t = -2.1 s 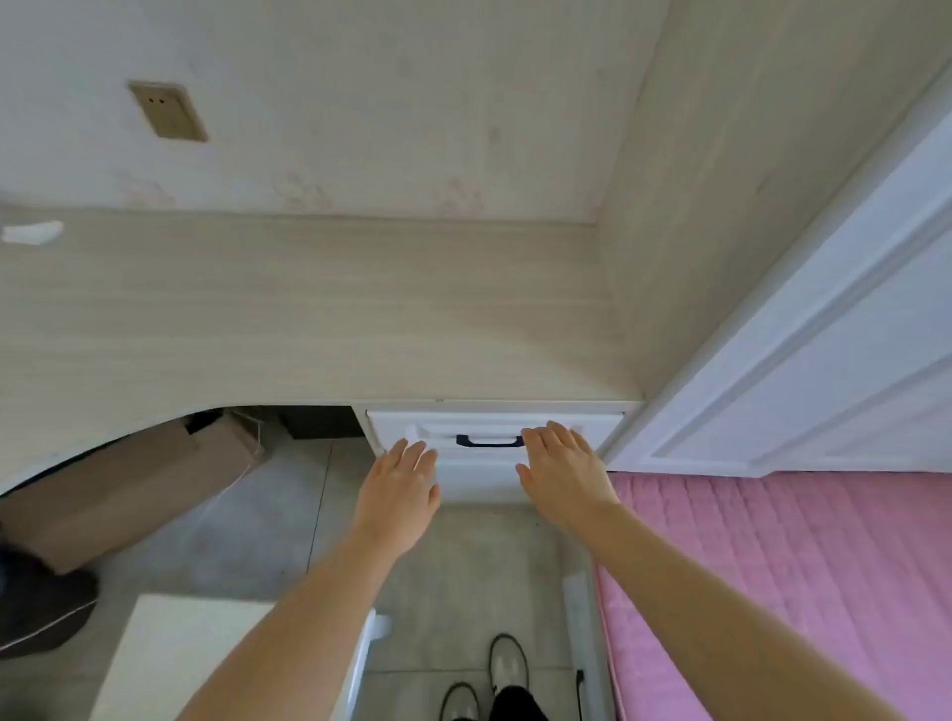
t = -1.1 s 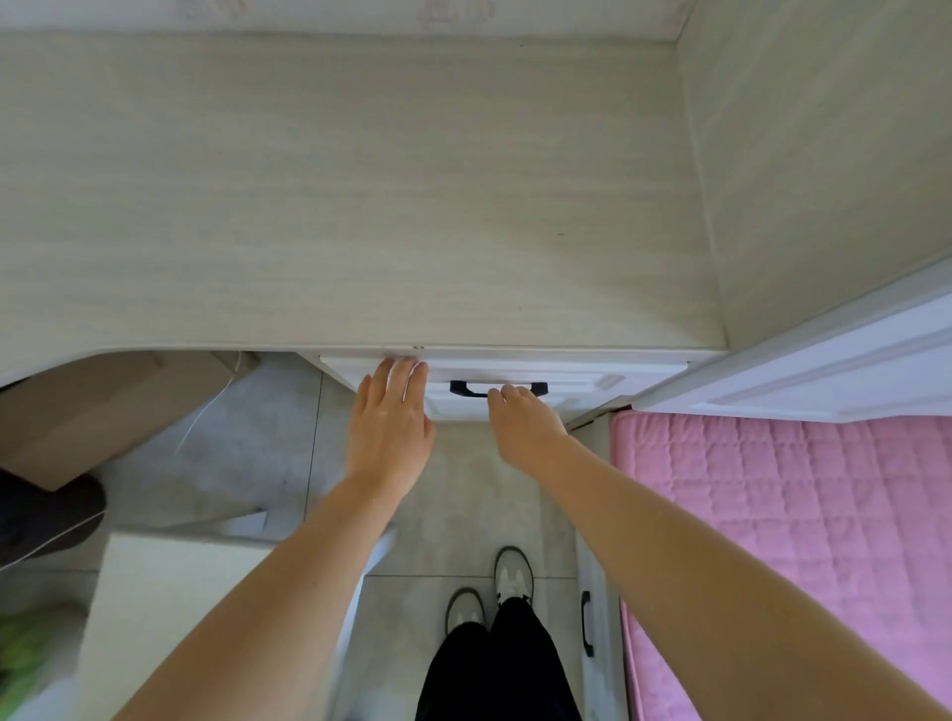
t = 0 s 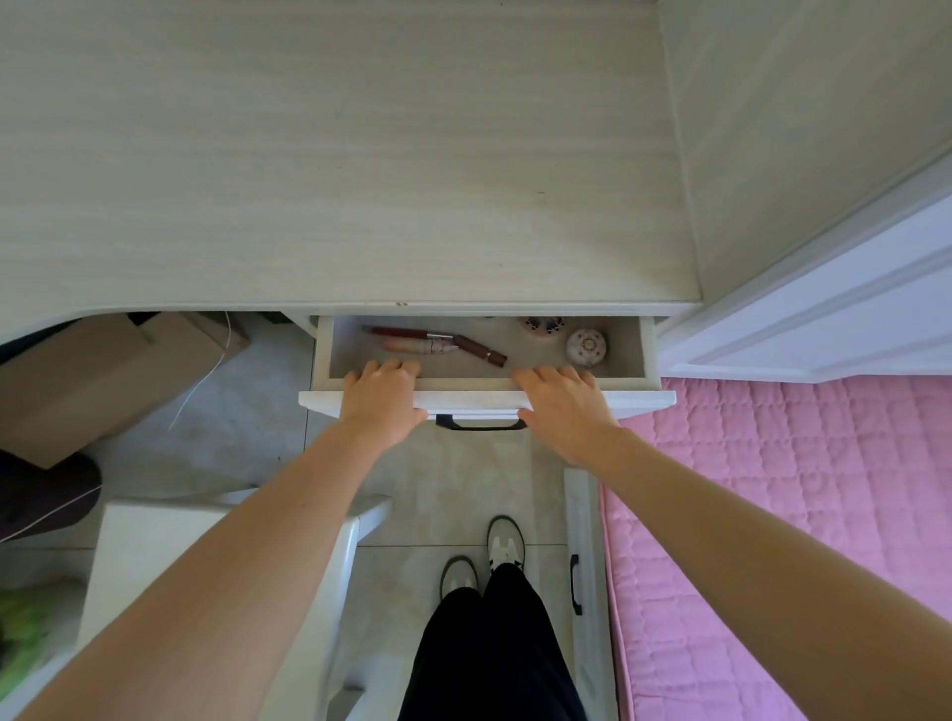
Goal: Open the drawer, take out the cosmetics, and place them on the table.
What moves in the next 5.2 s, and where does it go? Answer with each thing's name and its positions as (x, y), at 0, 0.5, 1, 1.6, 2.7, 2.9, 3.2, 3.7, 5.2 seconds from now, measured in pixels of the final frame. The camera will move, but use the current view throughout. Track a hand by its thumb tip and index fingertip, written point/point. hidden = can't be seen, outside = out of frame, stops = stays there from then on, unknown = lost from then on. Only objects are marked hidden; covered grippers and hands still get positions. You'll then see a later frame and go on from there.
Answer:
white drawer with black handle: (488, 372) (486, 405) (488, 446) (480, 443) stops
square brown eyeshadow palette: hidden (417, 369) (417, 369) (417, 369) (419, 370) (419, 369) (422, 373) (409, 371) (344, 187)
round silver compact with ring: hidden (489, 408) (489, 408) (489, 408) (486, 405) (485, 406) (484, 402) (505, 376) (402, 190)
left hand: (423, 407)/(413, 371) (408, 481)/(413, 453) (405, 565)/(414, 527) (415, 492)/(407, 504) (425, 393)/(417, 359) (427, 392)/(415, 358) (435, 393)/(426, 352) (430, 392)/(410, 335) (353, 203)/(348, 154)
right hand: (522, 410)/(521, 375) (527, 486)/(519, 447) (532, 567)/(527, 523) (523, 481)/(529, 484) (499, 435)/(475, 381) (505, 444)/(478, 386) (481, 427)/(477, 374) (486, 405)/(495, 332) (401, 222)/(389, 148)

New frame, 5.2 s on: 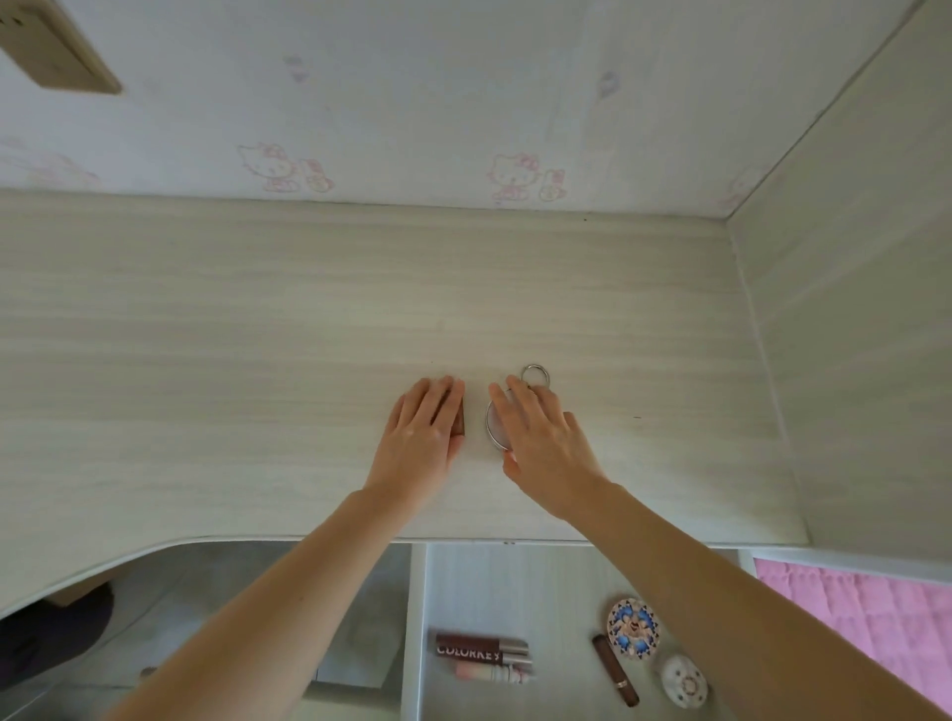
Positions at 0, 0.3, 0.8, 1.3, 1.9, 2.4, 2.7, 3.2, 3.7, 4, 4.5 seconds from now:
square brown eyeshadow palette: (451, 413) (446, 413) (450, 366) (452, 348) (444, 347) stops
round silver compact with ring: (509, 421) (511, 421) (502, 366) (502, 345) stops
ornate pink and blue compact: (634, 626) (634, 626) (634, 626) (634, 626) (634, 626) (634, 626) (634, 626) (634, 631) (619, 629) (610, 630) (619, 648)
white floral cosmetic jar: (684, 681) (684, 681) (684, 681) (684, 681) (684, 681) (684, 681) (684, 681) (678, 680) (671, 679) (667, 678) (701, 665)
left hand: (458, 429)/(454, 379) (455, 441)/(452, 401) (457, 385)/(457, 351) (456, 368)/(456, 330) (501, 449)/(514, 409) (623, 612)/(632, 581) (630, 647)/(634, 609) (632, 651)/(643, 592) (617, 658)/(622, 601) (620, 667)/(608, 600) (651, 680)/(608, 606)
right hand: (506, 452)/(498, 382) (513, 459)/(516, 406) (499, 387)/(500, 338) (508, 371)/(499, 321) (589, 457)/(588, 405) (702, 642)/(690, 589) (694, 678)/(681, 628) (682, 671)/(683, 633) (686, 694)/(668, 655) (669, 708)/(655, 647) (676, 692)/(682, 619)

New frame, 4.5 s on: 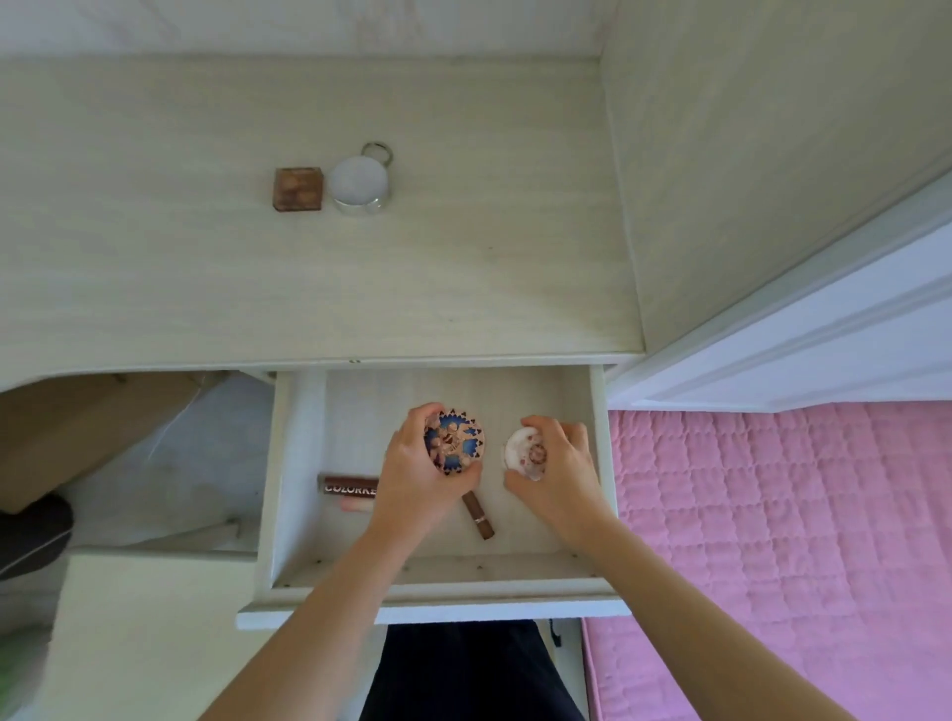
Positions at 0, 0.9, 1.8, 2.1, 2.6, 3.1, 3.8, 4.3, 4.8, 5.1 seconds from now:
ornate pink and blue compact: (452, 440) (317, 284) (304, 286) (308, 287) (306, 250) (301, 238) stops
white floral cosmetic jar: (530, 452) (411, 277) (362, 279) (368, 282) (360, 240) stops
dark red Colorkey lip gloss: (350, 480) (350, 480) (350, 480) (350, 480) (350, 480) (350, 480) (350, 480) (350, 480) (377, 483) (378, 482)
left hand: (482, 466)/(445, 407) (327, 303)/(298, 234) (299, 307)/(312, 265) (289, 313)/(314, 268) (292, 273)/(313, 233) (293, 265)/(304, 234) (360, 422)/(366, 400) (372, 477)/(379, 469) (362, 476)/(372, 470) (362, 476)/(374, 470)
right hand: (507, 477)/(520, 420) (405, 298)/(401, 239) (359, 309)/(348, 245) (381, 314)/(358, 260) (372, 268)/(351, 217) (378, 268)/(377, 211) (467, 408)/(459, 372) (487, 493)/(489, 474) (471, 504)/(490, 488) (471, 504)/(482, 491)

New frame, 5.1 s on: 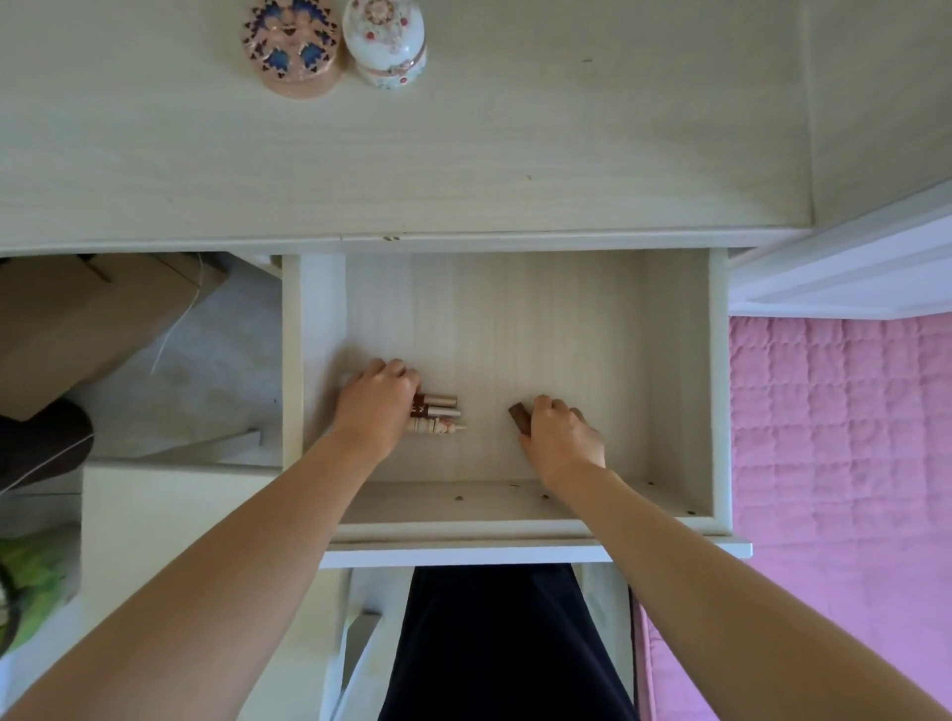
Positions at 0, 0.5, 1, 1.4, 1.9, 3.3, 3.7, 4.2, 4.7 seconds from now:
dark red Colorkey lip gloss: (418, 400) (418, 369) (417, 379) (417, 363) (416, 370) (482, 166) (500, 30) (495, 13) outside
dark red Colorkey lip gloss: (419, 412) (419, 412) (419, 412) (423, 396) (426, 381) (508, 184) (515, 71) (511, 54) (502, 39)
pale pink cosmetic tube: (427, 425) (427, 425) (427, 425) (427, 425) (409, 440) (617, 142) (583, 43) (545, 9) (534, 15)
brown lipstick: (524, 422) (501, 414) (420, 445) (420, 436) (421, 432) (655, 152) (610, 31) (562, 2) (569, 1)
left hand: (398, 392)/(411, 385) (407, 373)/(412, 360) (403, 395)/(414, 390) (404, 378)/(411, 374) (410, 381)/(414, 374) (519, 147)/(517, 176) (526, 32)/(518, 43) (501, 7)/(496, 27) (472, 5)/outside
right hand: (529, 425)/(541, 411) (500, 427)/(503, 415) (429, 442)/(405, 412) (428, 436)/(423, 414) (439, 429)/(440, 424) (619, 171)/(645, 181) (581, 45)/(585, 62) (542, 5)/(551, 34) (564, 2)/(570, 4)

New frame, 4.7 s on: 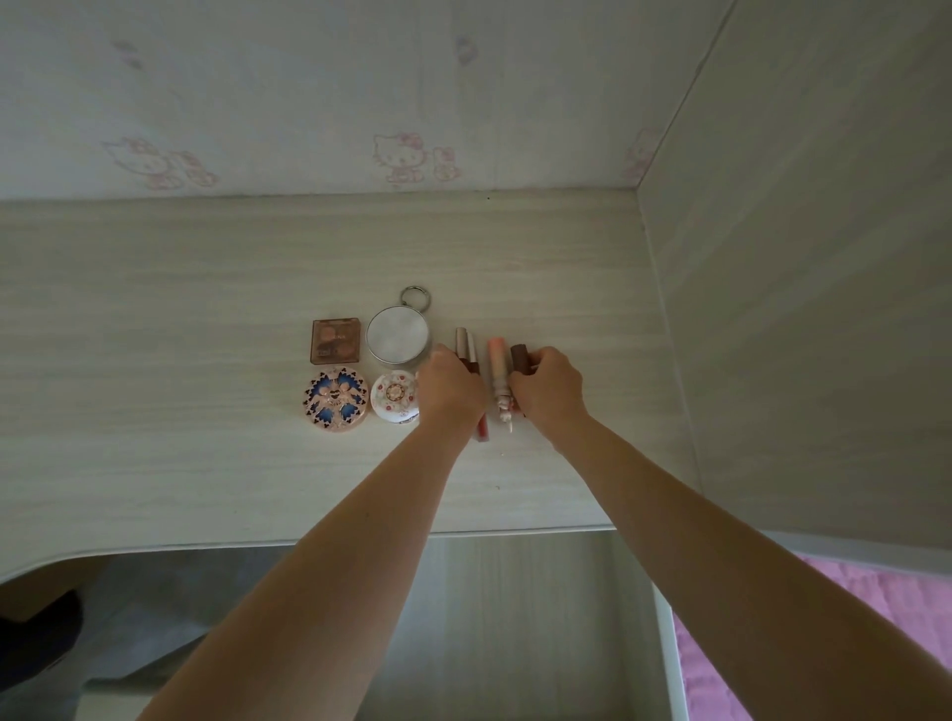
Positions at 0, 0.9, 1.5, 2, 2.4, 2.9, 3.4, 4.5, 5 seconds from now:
white drawer with black handle: (498, 632) (498, 632) (498, 632) (498, 632) (498, 632) (498, 632) (492, 634) (486, 572) (485, 561)
dark red Colorkey lip gloss: (463, 361) (470, 361) (470, 384) stops
left hand: (456, 376)/(456, 364) (453, 372)/(460, 369) (464, 467)/(467, 437) (435, 692)/(439, 649) outside outside outside (418, 637)/(416, 597) (423, 594)/(417, 558)
right hand: (517, 370)/(522, 364) (525, 365)/(524, 368) (550, 464)/(542, 425) (560, 698)/(546, 652) outside outside outside (536, 619)/(529, 572) (538, 587)/(533, 547)

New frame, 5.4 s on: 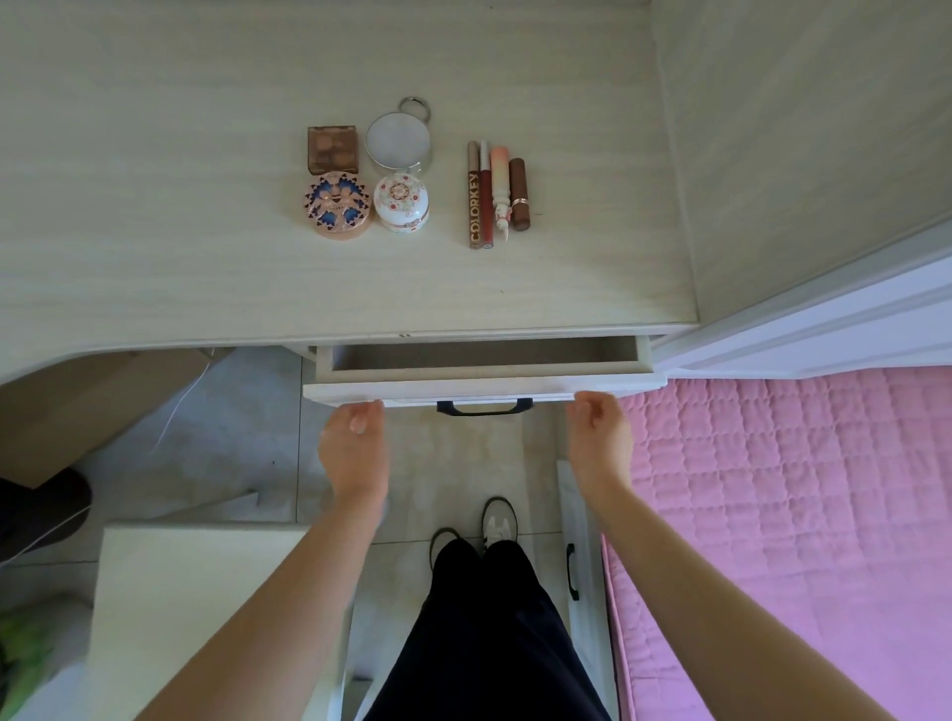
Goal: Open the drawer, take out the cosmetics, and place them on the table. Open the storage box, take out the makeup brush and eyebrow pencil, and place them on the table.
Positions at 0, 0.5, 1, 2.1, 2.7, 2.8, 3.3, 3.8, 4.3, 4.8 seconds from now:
white drawer with black handle: (485, 378) (485, 377) (484, 358) (480, 345) (480, 345) (480, 345) (480, 345) hidden hidden hidden
left hand: (372, 405)/(375, 410) (377, 382)/(386, 388) (382, 358)/(393, 363) (431, 410)/(433, 400) (610, 655)/(625, 609) outside/(688, 680) outside outside outside outside
right hand: (587, 404)/(574, 401) (580, 382)/(565, 377) (578, 366)/(578, 359) (586, 442)/(578, 430) outside outside outside outside outside outside

